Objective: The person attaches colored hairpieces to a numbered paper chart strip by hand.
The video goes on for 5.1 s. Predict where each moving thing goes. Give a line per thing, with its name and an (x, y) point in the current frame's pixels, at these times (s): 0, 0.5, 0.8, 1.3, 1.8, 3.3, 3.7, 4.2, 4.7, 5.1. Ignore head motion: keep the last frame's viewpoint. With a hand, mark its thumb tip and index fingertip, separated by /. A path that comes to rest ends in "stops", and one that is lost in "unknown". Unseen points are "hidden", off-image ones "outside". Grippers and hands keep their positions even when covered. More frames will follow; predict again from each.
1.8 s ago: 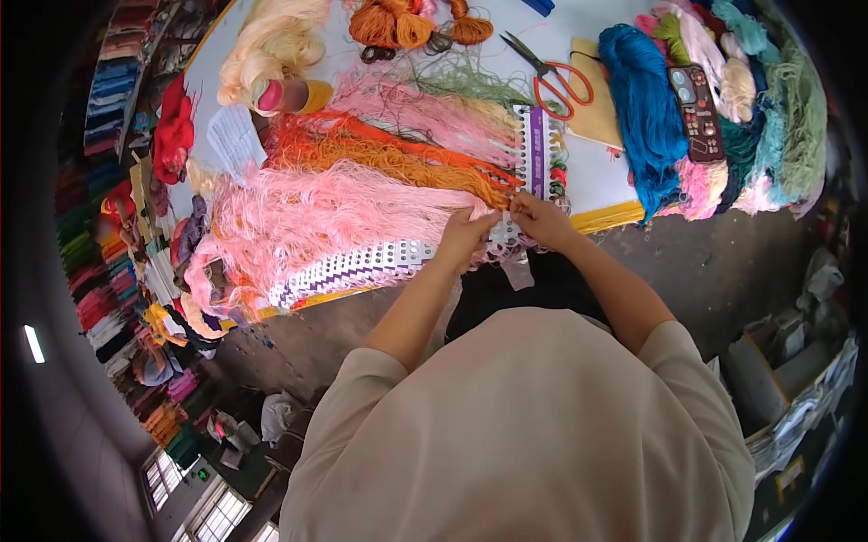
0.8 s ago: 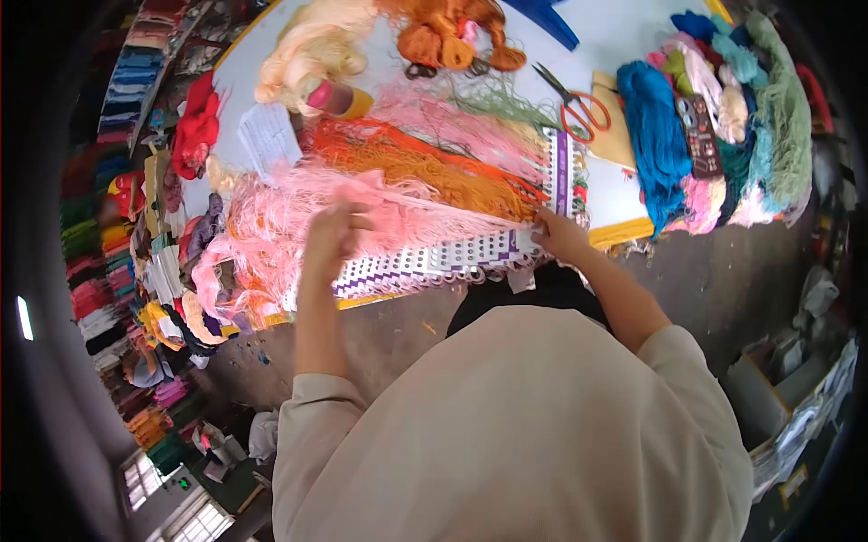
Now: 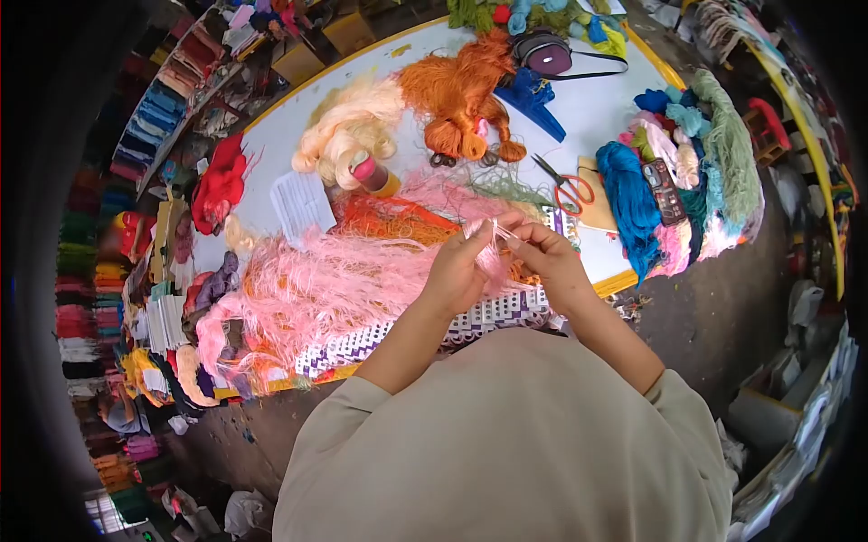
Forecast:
pink thread bundle: (407, 268) (419, 267) (418, 268) (405, 262) (425, 256) (481, 254) (479, 254) (385, 248) (194, 409) (185, 459)
left hand: (486, 222)/(510, 215) (496, 221)/(526, 220) (511, 234)/(530, 227) (353, 240)/(353, 236) (493, 262)/(498, 263) (552, 275)/(551, 278) (549, 278)/(546, 281) (297, 230)/(303, 235) (110, 497)/(111, 481) (297, 524)/(303, 520)
right hand: (513, 242)/(510, 244) (521, 239)/(518, 241) (524, 242)/(523, 246) (678, 265)/(671, 264) (627, 269)/(625, 271) (559, 281)/(561, 279) (558, 288)/(560, 281) (556, 288)/(560, 282) (545, 285)/(550, 281) (314, 517)/(293, 505)

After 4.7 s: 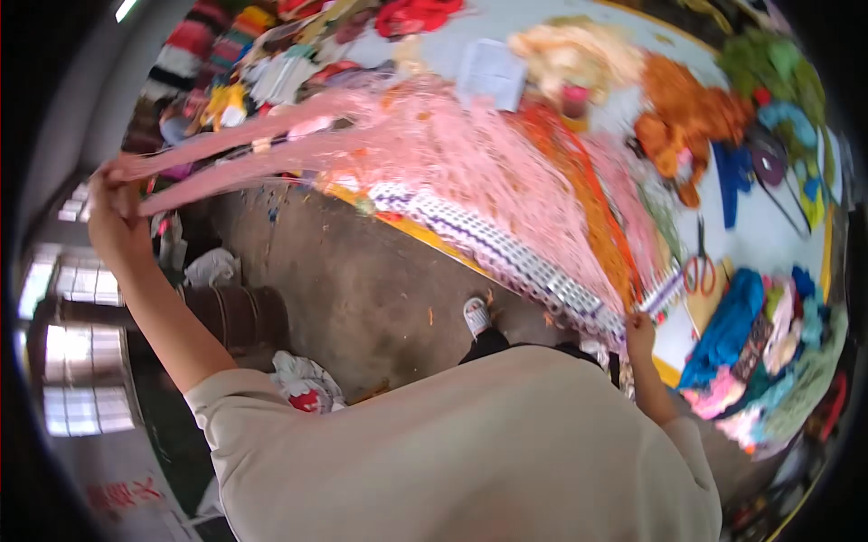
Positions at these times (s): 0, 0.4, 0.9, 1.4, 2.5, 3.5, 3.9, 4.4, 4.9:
pink thread bundle: (264, 146) (237, 169) (227, 157) (253, 123) (297, 117) (253, 127) (252, 138) (452, 123) (773, 106)
left hand: (101, 174)/(116, 160) (260, 317)/(268, 317) (222, 288)/(233, 272) (230, 238)/(236, 232) (213, 152)/(214, 148) (233, 123)/(239, 118) (200, 129)/(207, 113) (285, 51)/(308, 21) (439, 150)/(432, 123)
right hand: (624, 316)/(629, 317) (280, 323)/(272, 298) (247, 279)/(252, 278) (230, 217)/(234, 215) (338, 105)/(342, 95) (230, 141)/(231, 127) (214, 135)/(217, 107) (310, 57)/(332, 29) unknown

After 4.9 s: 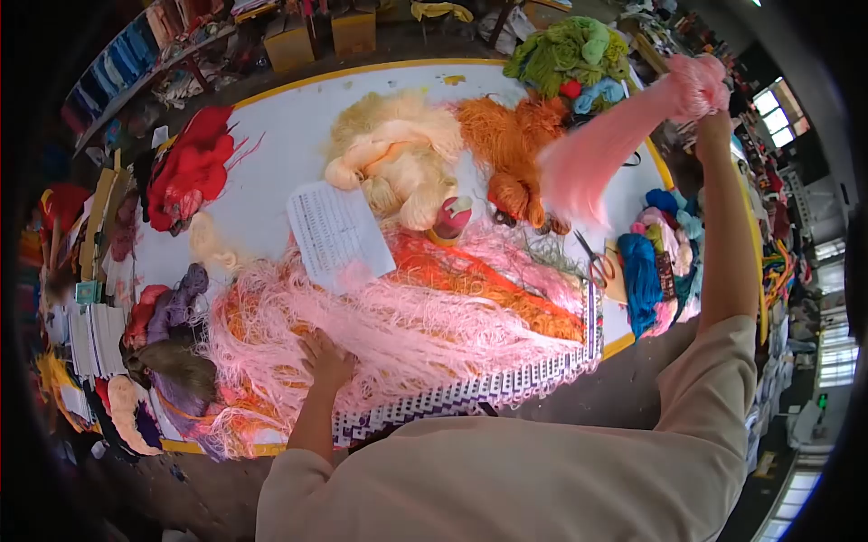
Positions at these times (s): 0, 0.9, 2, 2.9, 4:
pink thread bundle: (631, 129) (521, 146) stops
olive-brown thread bundle: (174, 369) (174, 369) (176, 359) (137, 415) (306, 407)
left hand: (351, 357)/(317, 331) (339, 347)/(314, 331) (139, 357)/(138, 361) (116, 429)/(103, 413) (303, 425)/(287, 398)
right hand: (699, 89)/(697, 81) (493, 182)/(492, 168) (533, 418)/(540, 400) (322, 309)/(324, 277) (314, 400)/(297, 382)

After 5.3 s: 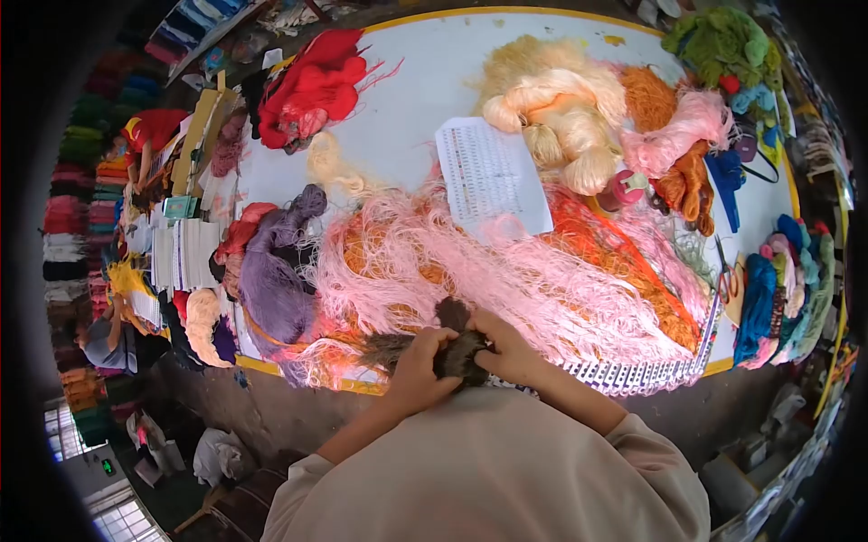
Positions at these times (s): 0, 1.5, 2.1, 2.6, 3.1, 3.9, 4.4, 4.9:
olive-brown thread bundle: (454, 352) (350, 435) (316, 415) (272, 399) (230, 428) (274, 437) (278, 436) (282, 358)
left hand: (457, 375)/(449, 344) (333, 453)/(328, 440) (293, 403)/(295, 387) (245, 400)/(251, 384) (206, 457)/(232, 458) (275, 439)/(294, 429) (287, 438)/(293, 436) (180, 323)/(192, 320)
right hand: (480, 350)/(471, 335) (376, 424)/(359, 408) (331, 417)/(320, 400) (294, 395)/(290, 377) (250, 404)/(232, 376) (295, 446)/(297, 442) (311, 445)/(307, 438) (691, 399)/(691, 396)

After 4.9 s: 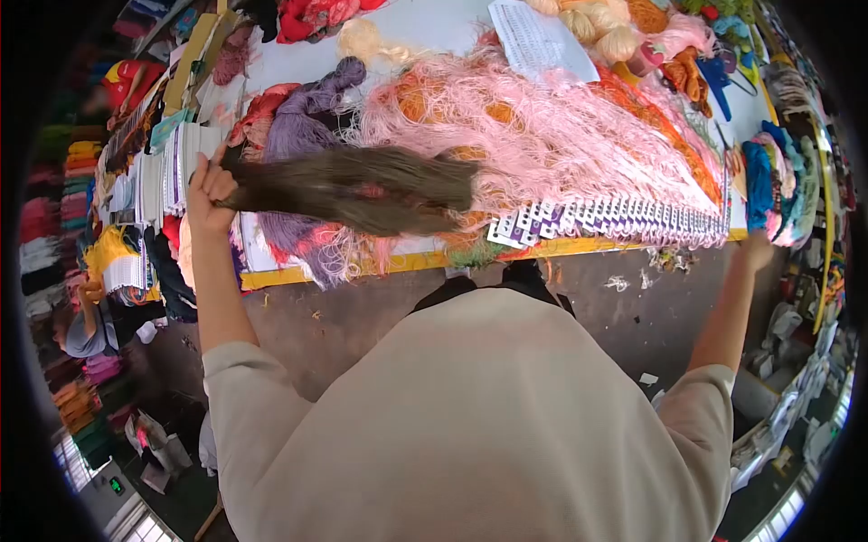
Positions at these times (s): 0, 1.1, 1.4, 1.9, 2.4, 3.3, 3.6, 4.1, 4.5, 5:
olive-brown thread bundle: (346, 190) (411, 195) (409, 193) (411, 187) (411, 186) (419, 179) (420, 180) (420, 176) (405, 186) (408, 192)
left hand: (201, 155)/(222, 145) (494, 227)/(483, 241) (491, 204)/(477, 225) (503, 194)/(502, 207) (474, 171)/(475, 176) (464, 168)/(465, 175) (461, 169)/(462, 175) (434, 164)/(441, 168) (434, 216)/(441, 222) (490, 222)/(482, 233)
right hand: (741, 222)/(739, 221) (572, 225)/(572, 230) (568, 237)/(568, 242) (565, 237)/(565, 242) (568, 238)/(568, 241) (622, 230)/(620, 235) (633, 234)/(632, 237) (586, 222)/(584, 224) (503, 183)/(503, 186) (503, 219)/(505, 217)

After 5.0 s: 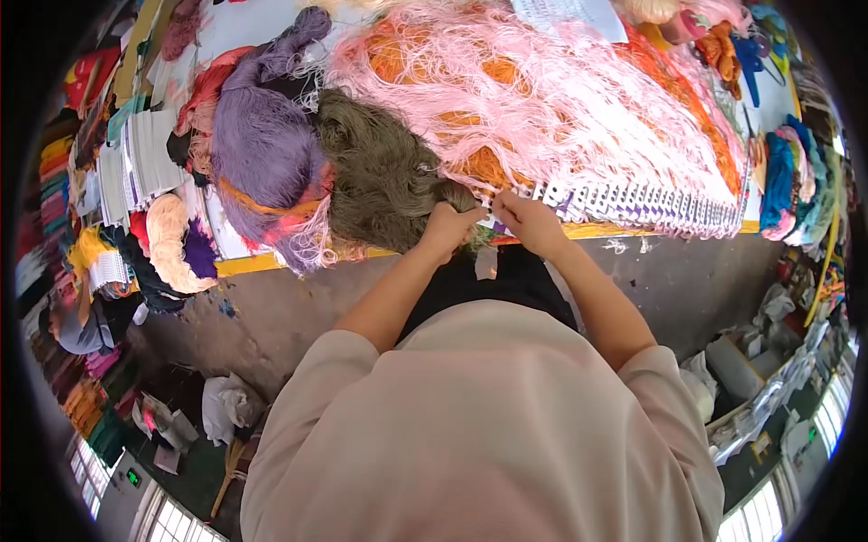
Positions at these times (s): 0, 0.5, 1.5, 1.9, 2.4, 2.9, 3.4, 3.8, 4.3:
olive-brown thread bundle: (382, 176) (384, 178) (370, 160) (339, 152) (392, 173) (400, 173) (357, 160) (396, 171) (400, 169)
left hand: (485, 212)/(474, 225) (484, 214)/(479, 224) (416, 194)/(416, 200) (364, 148)/(396, 156) (466, 172)/(494, 167) (489, 179)/(504, 175) (305, 148)/(320, 142) (500, 207)/(492, 221) (489, 195)/(488, 208)
right hand: (501, 211)/(503, 208) (497, 209)/(501, 205) (492, 224)/(491, 203) (483, 204)/(484, 196) (494, 194)/(491, 191) (522, 196)/(514, 194) (758, 225)/(757, 223) (516, 208)/(518, 205) (516, 207)/(518, 205)

